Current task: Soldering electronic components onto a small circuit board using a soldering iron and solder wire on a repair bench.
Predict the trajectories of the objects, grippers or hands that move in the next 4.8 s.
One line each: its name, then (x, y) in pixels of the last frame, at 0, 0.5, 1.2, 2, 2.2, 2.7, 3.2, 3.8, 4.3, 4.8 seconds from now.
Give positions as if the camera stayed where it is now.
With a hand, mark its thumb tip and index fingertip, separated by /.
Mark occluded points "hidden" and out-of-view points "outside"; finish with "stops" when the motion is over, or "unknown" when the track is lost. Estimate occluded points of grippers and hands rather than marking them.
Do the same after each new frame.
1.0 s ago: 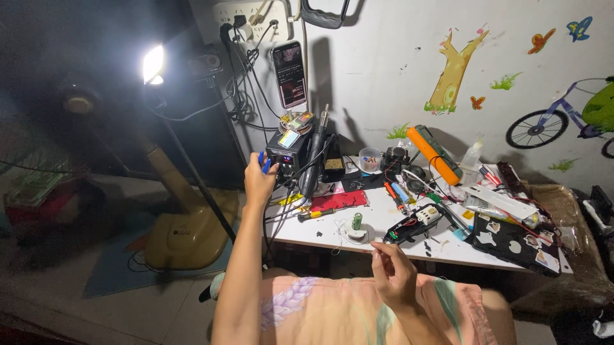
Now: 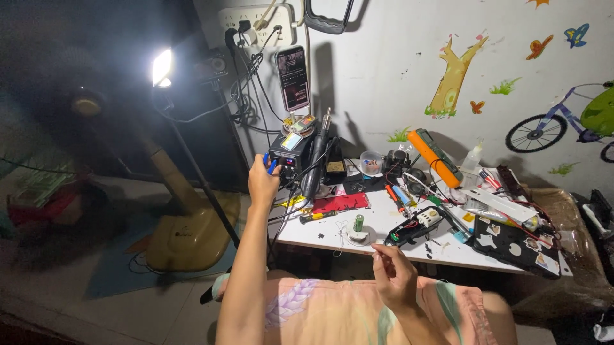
left hand: (278, 168)/(269, 164) (277, 168)/(268, 165) (281, 171)/(270, 163) (293, 177)/(272, 163) (289, 173)/(271, 165) (282, 165)/(268, 165) (282, 165)/(267, 164) (279, 165)/(266, 163) (292, 169)/(269, 163) (288, 167)/(267, 164)

